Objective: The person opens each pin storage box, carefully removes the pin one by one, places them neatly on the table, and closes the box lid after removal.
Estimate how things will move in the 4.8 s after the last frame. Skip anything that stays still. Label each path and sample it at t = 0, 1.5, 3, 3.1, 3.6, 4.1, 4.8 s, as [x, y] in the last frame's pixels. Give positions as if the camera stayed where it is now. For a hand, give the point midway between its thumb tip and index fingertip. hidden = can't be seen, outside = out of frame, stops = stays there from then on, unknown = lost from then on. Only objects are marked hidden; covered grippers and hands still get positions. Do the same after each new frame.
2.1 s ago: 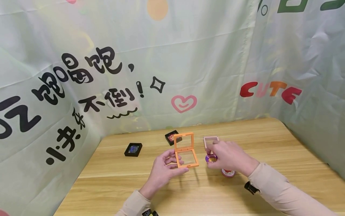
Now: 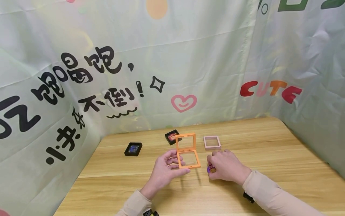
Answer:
orange frame box: [188, 152] [188, 152] [192, 157] [192, 157] [191, 160] stops
right hand: [215, 173] [213, 165] [196, 144] [196, 144] [195, 150] [194, 158] [192, 160]

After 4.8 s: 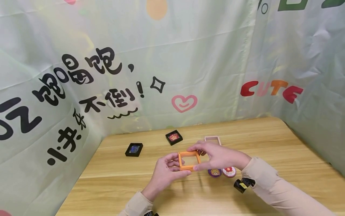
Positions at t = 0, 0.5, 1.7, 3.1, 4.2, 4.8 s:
orange frame box: [190, 161] [192, 160] [191, 143] [198, 141] [205, 139] [205, 139]
left hand: [189, 164] [190, 164] [188, 159] [187, 161] [172, 142] [171, 139]
right hand: [193, 160] [194, 161] [195, 146] [201, 146] [194, 139] [185, 142]

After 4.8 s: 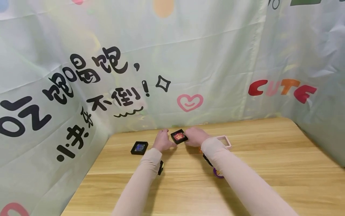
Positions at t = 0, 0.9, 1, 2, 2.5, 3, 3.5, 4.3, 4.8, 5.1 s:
black frame box: [179, 137] [178, 137] [178, 137] [178, 137] [178, 137] [178, 137] [179, 139] [184, 145] [186, 146] [188, 147]
red round pin with star: [179, 136] [178, 137] [178, 137] [178, 137] [178, 138] [178, 137] [179, 139] [184, 144] [186, 145] [188, 146]
left hand: [176, 138] [178, 141] [178, 142] [178, 142] [179, 143] [178, 143] [179, 146] [183, 149] stops
right hand: [190, 141] [187, 141] [188, 140] [187, 141] [187, 142] [186, 143] [188, 144] [195, 151] [195, 153] [197, 154]

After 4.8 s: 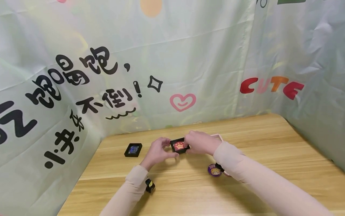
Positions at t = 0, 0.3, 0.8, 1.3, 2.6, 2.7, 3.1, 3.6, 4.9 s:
black frame box: [180, 146] [182, 147] [187, 151] [191, 155] [196, 166] [196, 166] [196, 167] stops
red round pin with star: [180, 145] [182, 146] [187, 150] [191, 154] [196, 166] [196, 166] [196, 167] stops
left hand: [178, 149] [180, 149] [184, 154] [188, 158] [197, 170] [197, 170] [198, 170] [199, 173] [198, 171]
right hand: [189, 153] [191, 154] [193, 152] [195, 156] [204, 169] [204, 170] [204, 171] [210, 179] [207, 177]

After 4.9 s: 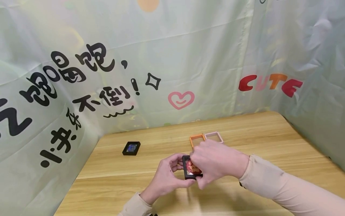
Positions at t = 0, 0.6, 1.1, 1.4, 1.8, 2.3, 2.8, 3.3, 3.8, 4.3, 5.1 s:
black frame box: [194, 167] [194, 167] [192, 167] [193, 166] [192, 164] [191, 162] [191, 159] [191, 156] [190, 156] [188, 155] [185, 150]
red round pin with star: [193, 167] [192, 168] [192, 166] [191, 165] [191, 164] [191, 162] [190, 161] [191, 162] [191, 163] [189, 162] [186, 157]
left hand: [196, 169] [196, 170] [193, 170] [193, 168] [192, 166] [192, 165] [191, 164] [191, 165] [191, 166] [190, 165] [187, 161]
right hand: [206, 175] [205, 175] [203, 172] [201, 168] [197, 162] [194, 155] [197, 150] [193, 145] [192, 145] [197, 139] [202, 146]

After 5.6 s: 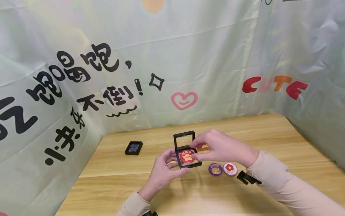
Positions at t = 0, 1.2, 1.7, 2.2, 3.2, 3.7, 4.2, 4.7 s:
black frame box: [187, 150] [186, 150] [184, 150] [183, 151] [179, 149] stops
red round pin with star: [188, 157] [187, 157] [188, 158] [193, 156] [202, 155] [204, 158] [203, 164] [201, 167]
left hand: [188, 160] [188, 161] [186, 161] [185, 162] [181, 162] stops
right hand: [194, 154] [187, 161] [186, 161] [192, 158] [201, 157] [203, 159] [202, 167] [202, 170]

